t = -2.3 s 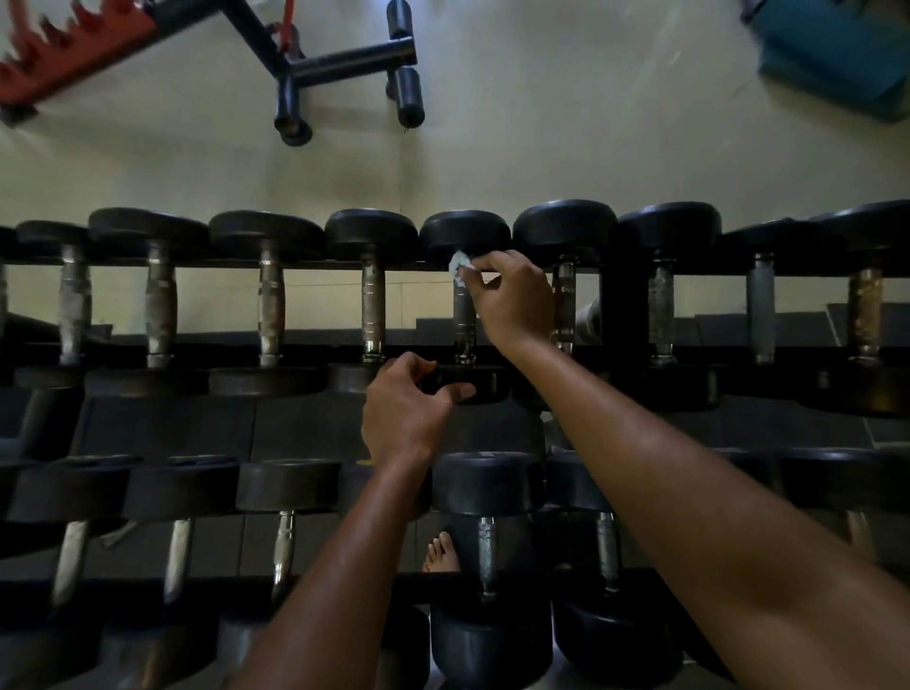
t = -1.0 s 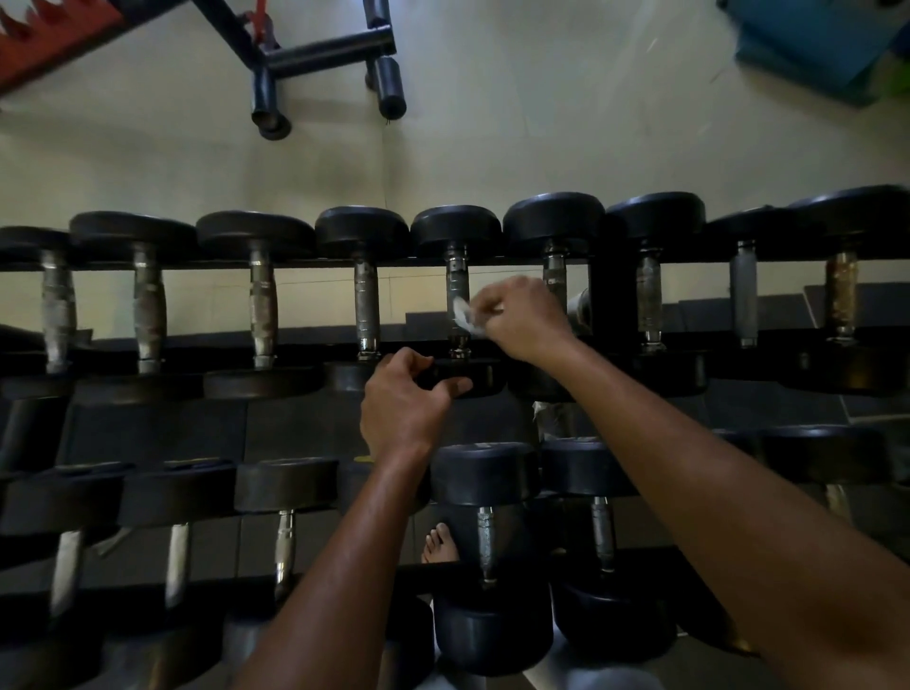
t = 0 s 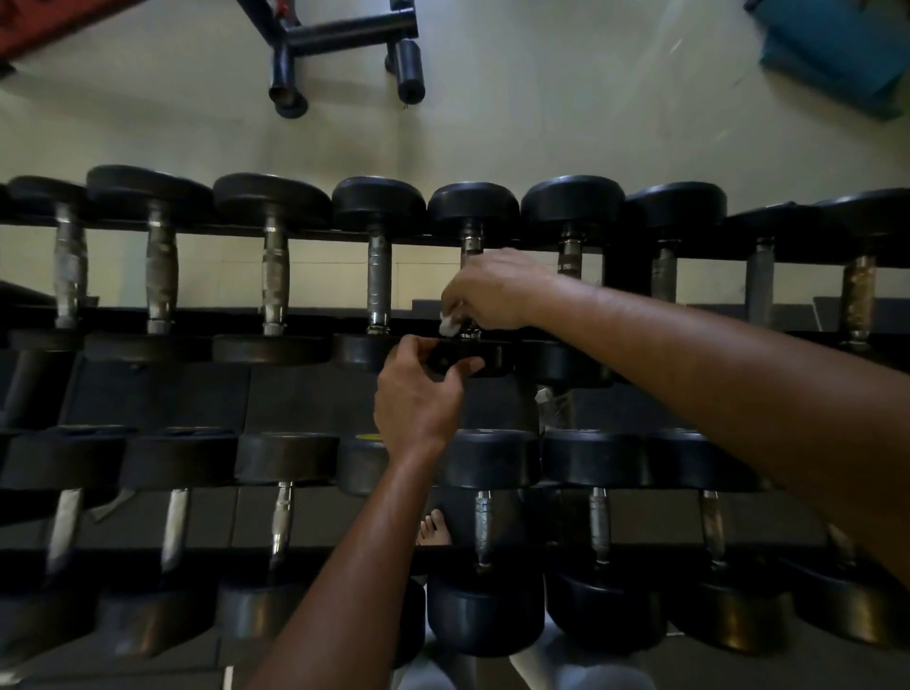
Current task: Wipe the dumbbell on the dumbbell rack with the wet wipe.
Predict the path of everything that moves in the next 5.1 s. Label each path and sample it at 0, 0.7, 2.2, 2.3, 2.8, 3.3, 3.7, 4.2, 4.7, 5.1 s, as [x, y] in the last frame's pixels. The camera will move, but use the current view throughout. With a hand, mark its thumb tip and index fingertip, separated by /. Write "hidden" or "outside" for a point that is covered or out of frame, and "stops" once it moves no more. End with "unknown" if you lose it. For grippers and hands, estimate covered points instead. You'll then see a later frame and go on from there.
white wet wipe: [449, 324] [495, 243] [483, 319] [484, 314] [484, 246] [444, 250] [452, 315] [541, 303] [613, 296] [564, 329]
left hand: [479, 355]/[438, 346] [471, 359]/[464, 369] [486, 354]/[448, 348] [485, 354]/[446, 346] [484, 355]/[440, 345] [484, 353]/[443, 352] [484, 353]/[441, 352] [493, 354]/[445, 349] [614, 359]/[552, 345] [601, 364]/[549, 352]
right hand: [450, 309]/[441, 304] [502, 248]/[503, 241] [492, 318]/[497, 320] [484, 315]/[489, 318] [484, 242]/[490, 239] [479, 237]/[465, 247] [462, 307]/[443, 298] [547, 301]/[547, 293] [612, 308]/[605, 282] [578, 323]/[569, 322]

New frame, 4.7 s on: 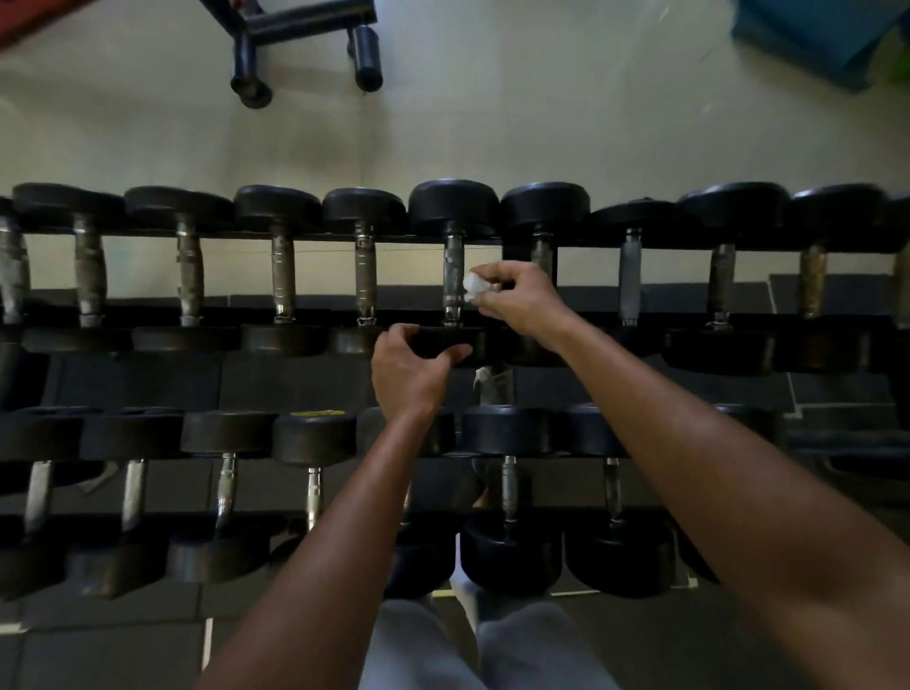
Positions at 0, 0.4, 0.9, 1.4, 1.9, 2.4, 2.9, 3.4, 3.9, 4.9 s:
white wet wipe: [475, 286] [436, 316] [433, 316] [466, 311] [453, 308] [438, 253] [426, 244] [457, 241] [462, 249] [442, 237]
right hand: [472, 297]/[470, 274] [446, 310]/[443, 309] [441, 314]/[446, 310] [469, 317]/[469, 315] [458, 310]/[461, 302] [440, 244]/[448, 252] [431, 233]/[443, 249] [465, 245]/[467, 238] [460, 241]/[463, 242] [448, 232]/[458, 240]

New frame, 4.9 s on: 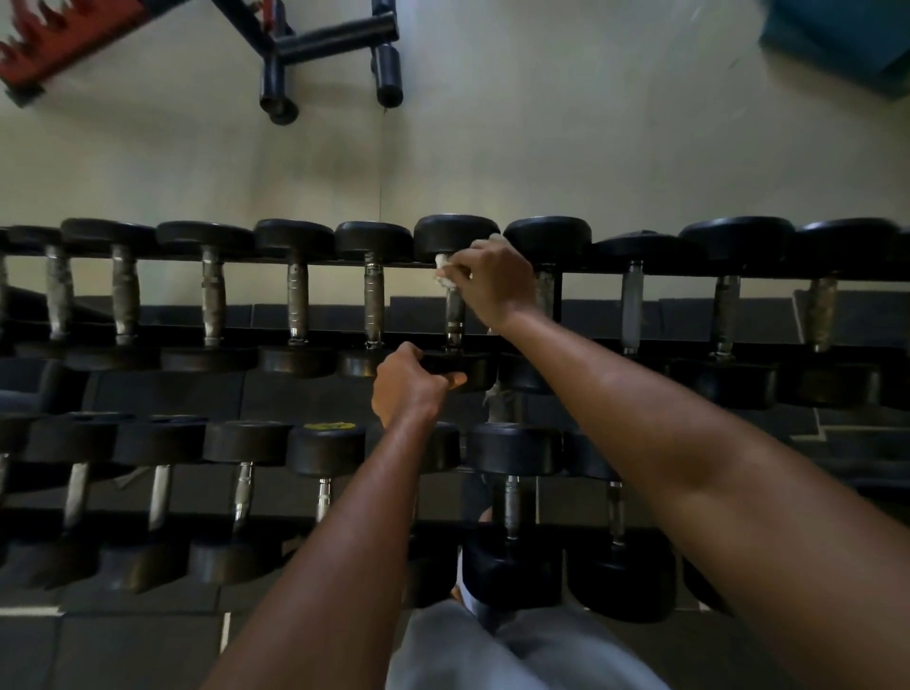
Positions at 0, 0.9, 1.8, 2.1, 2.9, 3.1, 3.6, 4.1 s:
white wet wipe: [445, 269] [434, 326] [475, 284] [471, 279] [457, 323] [461, 338] [468, 332] [472, 272]
left hand: [463, 372]/[427, 361] [461, 372]/[426, 362] [466, 375]/[452, 372] [423, 363]/[454, 373] [462, 372]/[429, 367] [462, 373]/[430, 364] [463, 372]/[432, 366] [463, 371]/[425, 359]
right hand: [451, 265]/[461, 272] [438, 318]/[443, 315] [476, 284]/[479, 272] [469, 278]/[474, 267] [455, 331]/[467, 331] [456, 345]/[474, 348] [461, 340]/[471, 335] [463, 273]/[472, 272]

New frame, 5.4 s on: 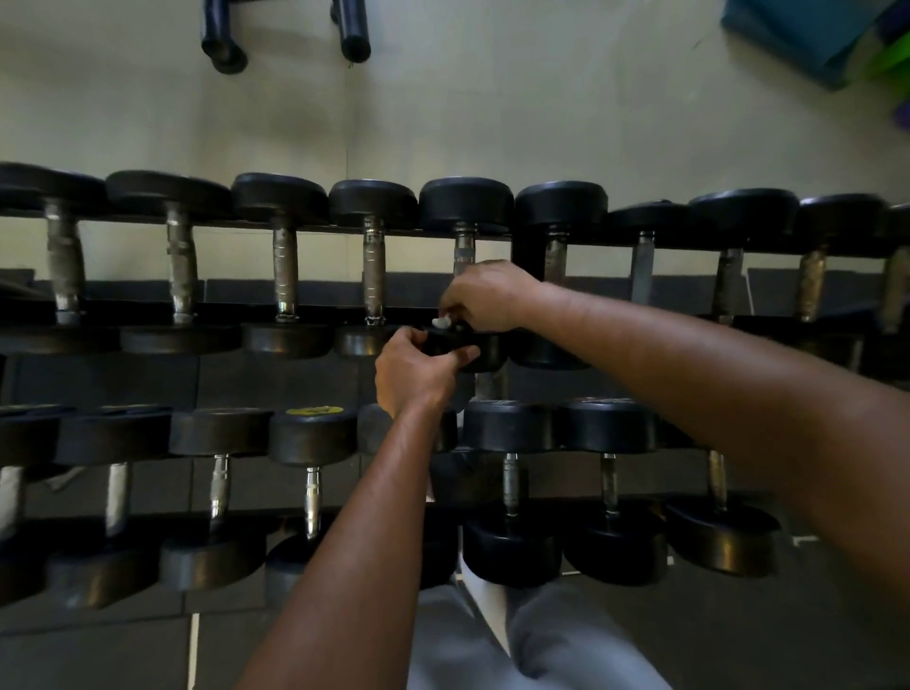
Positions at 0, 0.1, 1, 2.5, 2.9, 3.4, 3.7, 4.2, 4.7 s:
white wet wipe: [441, 323] [442, 319] [621, 307] [561, 315] [560, 314] [568, 307] [559, 308] [557, 291] [545, 244]
left hand: [475, 345]/[434, 340] [475, 345]/[436, 338] [601, 352]/[561, 344] [581, 348]/[541, 332] [578, 350]/[538, 334] [578, 350]/[531, 334] [579, 349]/[530, 334] stops
right hand: [453, 315]/[443, 311] [458, 313]/[446, 308] [618, 317]/[615, 297] [564, 315]/[563, 311] [566, 317]/[569, 314] [566, 310]/[567, 312] [562, 312]/[560, 310] [566, 288]/[564, 286] [555, 236]/[558, 251]

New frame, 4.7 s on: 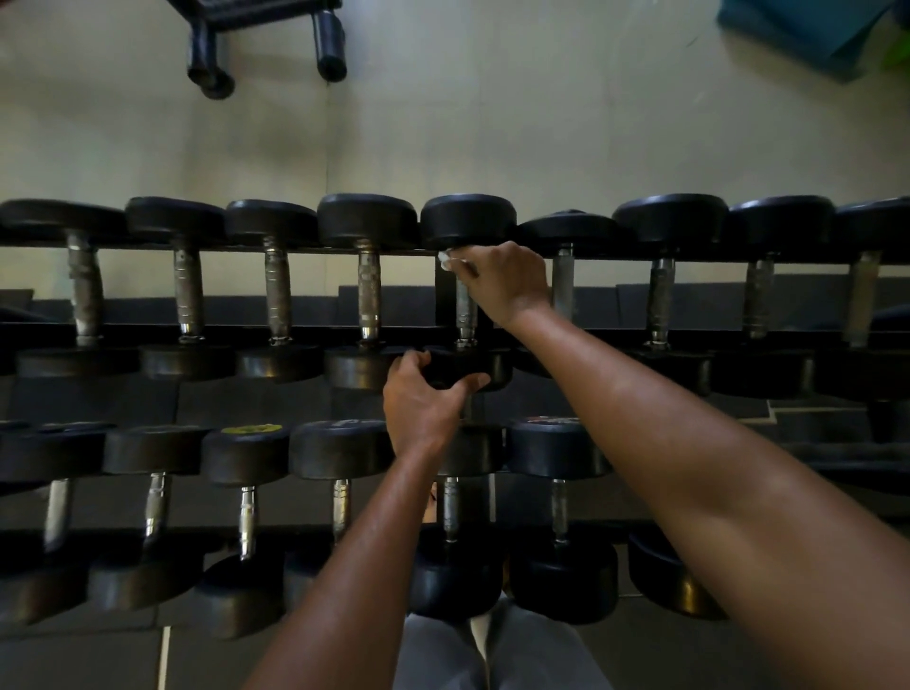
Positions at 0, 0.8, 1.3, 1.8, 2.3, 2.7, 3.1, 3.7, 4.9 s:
white wet wipe: [446, 260] [484, 263] [485, 278] [469, 313] [444, 273] [446, 328] [483, 270] [477, 261] [482, 327]
left hand: [484, 371]/[432, 355] [484, 372]/[434, 352] [484, 374]/[433, 355] [485, 373]/[434, 356] [483, 373]/[433, 355] [473, 393]/[429, 394] [494, 379]/[436, 372] [436, 380]/[454, 398] [469, 373]/[444, 365]
right hand: [453, 252]/[464, 268] [486, 257]/[486, 254] [480, 274]/[480, 278] [464, 311]/[469, 309] [465, 260]/[450, 263] [456, 323]/[447, 317] [486, 281]/[487, 263] [487, 268]/[488, 253] [474, 332]/[480, 323]

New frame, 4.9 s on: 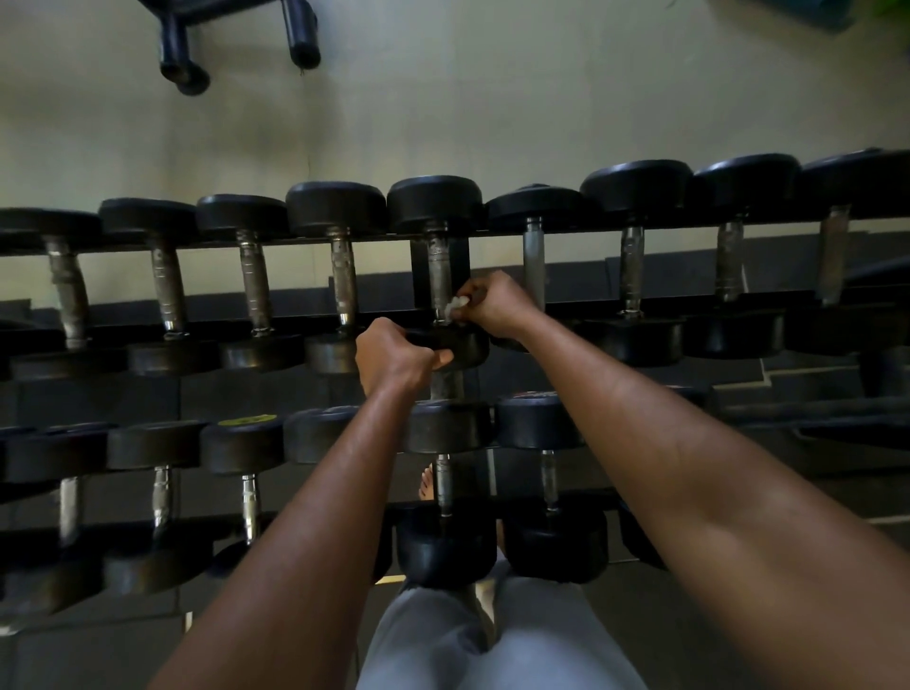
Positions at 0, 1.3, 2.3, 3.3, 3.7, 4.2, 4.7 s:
white wet wipe: [456, 306] [414, 249] [419, 323] [513, 315] [599, 301] [541, 307] [516, 309]
left hand: [444, 351]/[419, 346] [448, 351]/[410, 341] [445, 350]/[409, 338] [457, 354]/[417, 337] [583, 333]/[534, 327] [558, 340]/[516, 327] [565, 337]/[519, 324]
right hand: [449, 311]/[455, 302] [441, 237]/[429, 245] [431, 318]/[419, 317] [517, 312]/[508, 299] [593, 317]/[593, 294] [543, 312]/[535, 302] [525, 312]/[530, 294]

